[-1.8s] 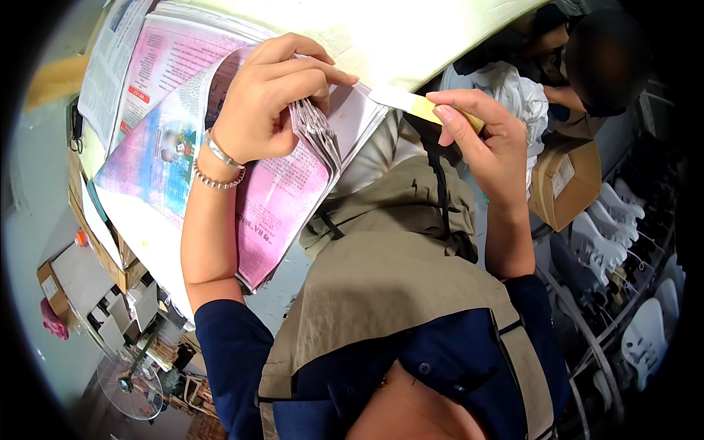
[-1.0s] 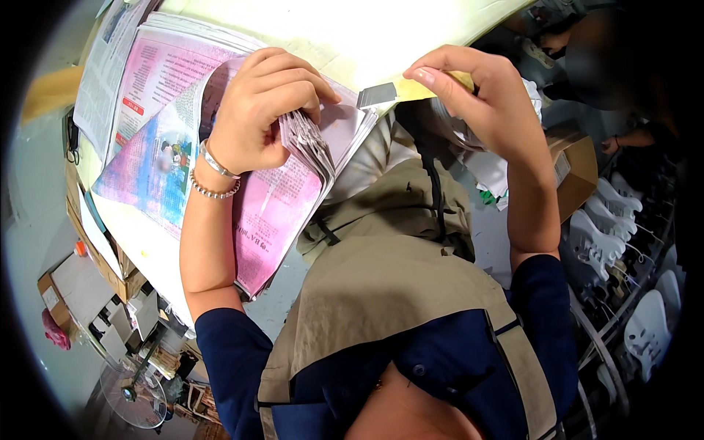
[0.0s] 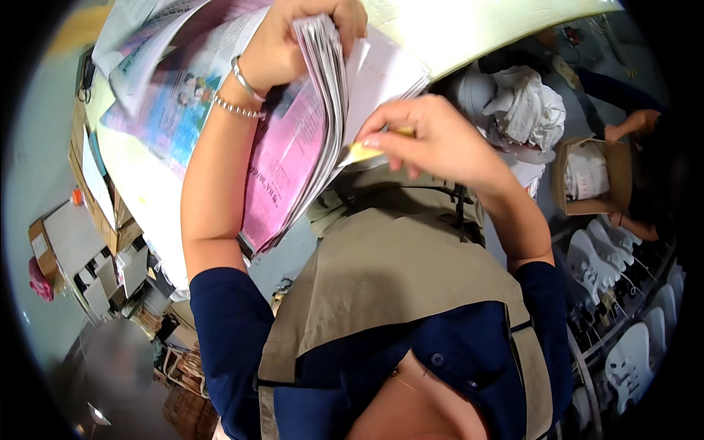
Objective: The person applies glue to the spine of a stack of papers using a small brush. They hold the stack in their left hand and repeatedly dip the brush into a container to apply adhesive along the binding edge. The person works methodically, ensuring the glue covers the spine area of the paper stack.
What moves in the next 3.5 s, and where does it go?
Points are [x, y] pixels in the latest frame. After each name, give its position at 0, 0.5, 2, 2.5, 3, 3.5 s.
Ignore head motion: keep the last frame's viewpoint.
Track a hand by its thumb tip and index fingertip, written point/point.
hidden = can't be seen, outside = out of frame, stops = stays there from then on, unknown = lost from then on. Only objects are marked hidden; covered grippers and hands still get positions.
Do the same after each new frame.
yellow-handled knife: [366, 148] [344, 221] [427, 87] [424, 85] [442, 92] [465, 76]
stack of pink-printed newspaper sheets: [280, 130] [280, 137] [302, 131] [298, 133] [299, 130] [293, 132]
left hand: [355, 55]/[335, 46] [342, 59]/[335, 46] [342, 94]/[322, 58] [344, 90]/[318, 54] [359, 101]/[336, 62] [345, 93]/[338, 67]
right hand: [368, 139]/[366, 147] [344, 220]/[342, 217] [436, 80]/[430, 78] [436, 78]/[429, 76] [453, 90]/[444, 83] [483, 80]/[475, 71]

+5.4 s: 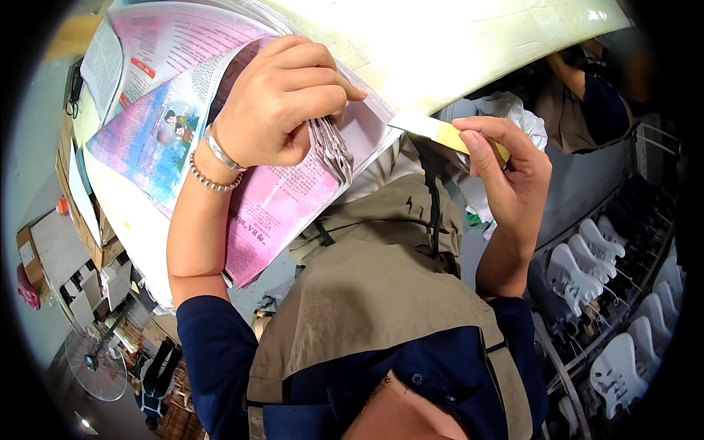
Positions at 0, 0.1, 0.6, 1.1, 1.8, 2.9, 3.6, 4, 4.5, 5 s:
yellow-handled knife: hidden [448, 134] [444, 132] [439, 118] [433, 116] [389, 142] [292, 271] [455, 132] [435, 135] [432, 136]
left hand: [318, 135]/[316, 113] [318, 135]/[316, 113] [322, 136]/[318, 112] [320, 121]/[323, 113] [330, 141]/[320, 117] [338, 121]/[328, 106] [317, 85]/[312, 80] [339, 153]/[322, 105] [345, 159]/[319, 113] [339, 147]/[321, 111]

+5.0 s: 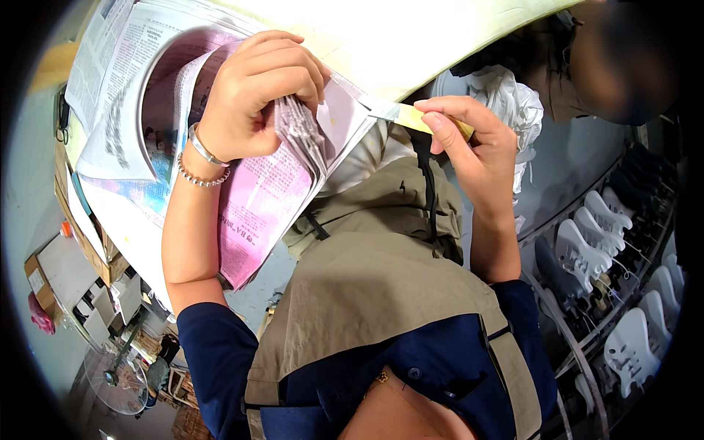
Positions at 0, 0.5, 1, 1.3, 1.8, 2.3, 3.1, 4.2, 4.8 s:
yellow-handled knife: [414, 118] [408, 121] [415, 113] [421, 96] [403, 81] [393, 90] [397, 97] [288, 236] [433, 136]
stack of pink-printed newspaper sheets: [257, 177] [260, 177] [260, 178] [259, 177] [260, 176] [261, 175] [258, 175] [242, 187] [255, 187]
left hand: [313, 140]/[293, 105] [295, 134]/[288, 103] [282, 127]/[287, 104] [267, 108]/[300, 101] [288, 117]/[299, 100] [282, 108]/[304, 96] [288, 106]/[301, 92] [290, 101]/[268, 84] [314, 125]/[285, 96]
right hand: [429, 116]/[419, 106] [423, 120]/[413, 107] [433, 112]/[425, 100] [432, 84]/[428, 80] [395, 63]/[403, 67] [384, 73]/[387, 82] [396, 81]/[390, 87] [288, 245]/[286, 237] [443, 148]/[430, 131]

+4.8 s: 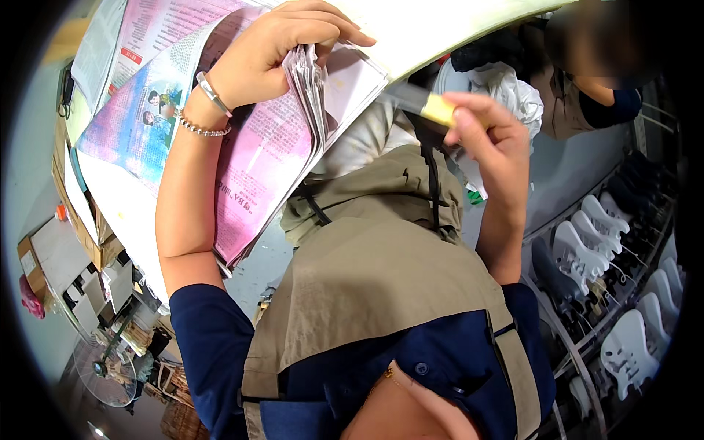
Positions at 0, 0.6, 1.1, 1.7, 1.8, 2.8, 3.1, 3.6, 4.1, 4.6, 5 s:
yellow-handled knife: [438, 109] [421, 85] [420, 89] [420, 89] [420, 89] [400, 97] [405, 91] [424, 88] [421, 70] [397, 70] [382, 96]
left hand: [323, 84]/[295, 61] [329, 86]/[310, 60] [313, 106]/[295, 74] [305, 77]/[305, 71] [310, 84]/[302, 72] [300, 87]/[290, 73] [295, 93]/[298, 74] [313, 90]/[300, 77] [302, 82]/[305, 71] [297, 82]/[311, 68] [297, 74]/[315, 61]
right hand: [447, 120]/[434, 104] [440, 90]/[429, 75] [443, 93]/[432, 79] [440, 95]/[429, 81] [441, 95]/[429, 80] [420, 104]/[406, 87] [431, 98]/[418, 82] [444, 91]/[432, 76] [438, 64]/[428, 58] [397, 56]/[391, 66] [386, 86]/[376, 92]

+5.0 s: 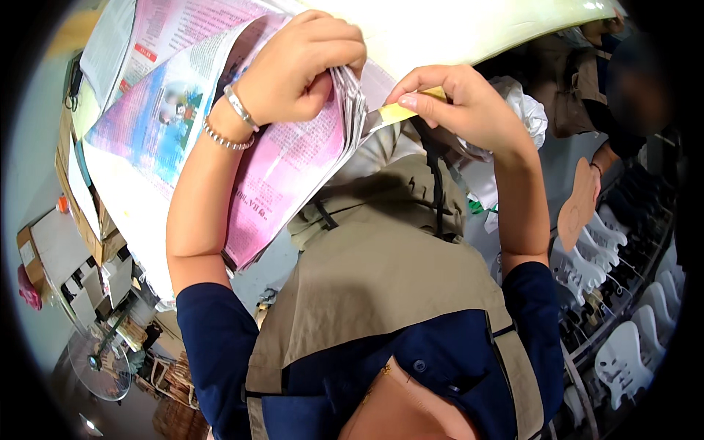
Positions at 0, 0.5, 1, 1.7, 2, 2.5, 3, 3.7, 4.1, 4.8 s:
yellow-handled knife: [398, 111] [275, 241] [444, 121] [434, 111] [432, 110] [433, 111] [439, 106] [428, 96] [427, 96] [435, 94]
stack of pink-printed newspaper sheets: [280, 151] [241, 161] [272, 150] stops
left hand: [317, 85]/[336, 73] [280, 22]/[276, 44] [309, 92]/[343, 77] [331, 109]/[315, 92] [336, 113]/[314, 93] [336, 114]/[317, 93] [334, 114]/[317, 94] [335, 112]/[318, 94] [336, 114]/[321, 93] [337, 114]/[326, 91]
right hand: [403, 101]/[392, 106] [278, 248]/[276, 242] [454, 129]/[444, 115] [449, 116]/[441, 99] [446, 115]/[437, 100] [449, 116]/[439, 102] [457, 111]/[449, 97] [443, 102]/[434, 87] [444, 101]/[436, 87] [444, 83]/[436, 81]

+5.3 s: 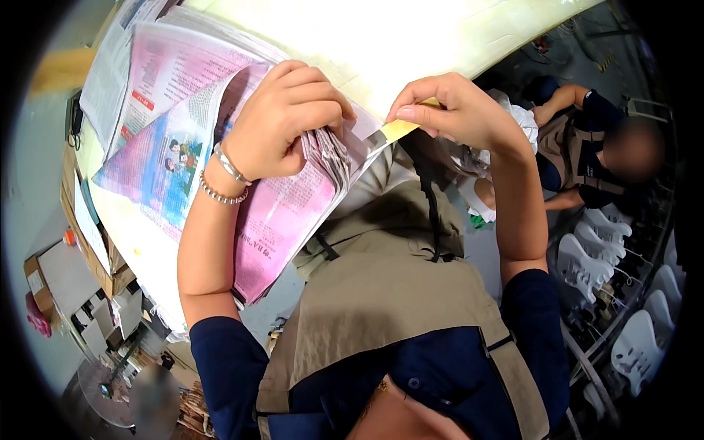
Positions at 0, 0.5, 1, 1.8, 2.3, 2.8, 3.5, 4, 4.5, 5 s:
yellow-handled knife: [398, 129] [323, 244] [424, 133] [324, 269] [410, 226] [481, 135] [466, 139] [461, 140] [459, 144] [467, 128]
stack of pink-printed newspaper sheets: [276, 198] [264, 200] [284, 196] [288, 217] [304, 205] [314, 193] stops
left hand: [298, 131]/[325, 131] [313, 103]/[300, 108] [339, 125]/[337, 122] [349, 104]/[332, 106] [375, 141]/[354, 128] [374, 156]/[356, 130] [380, 162]/[355, 127] [366, 153]/[352, 129] [367, 162]/[345, 131] [372, 167]/[348, 131]
right hand: [395, 115]/[390, 121] [327, 235]/[321, 237] [440, 130]/[426, 125] [326, 265]/[317, 260] [422, 223]/[410, 217] [487, 140]/[481, 129] [479, 144]/[474, 132] [474, 143]/[468, 131] [472, 147]/[467, 135] [482, 128]/[473, 119]

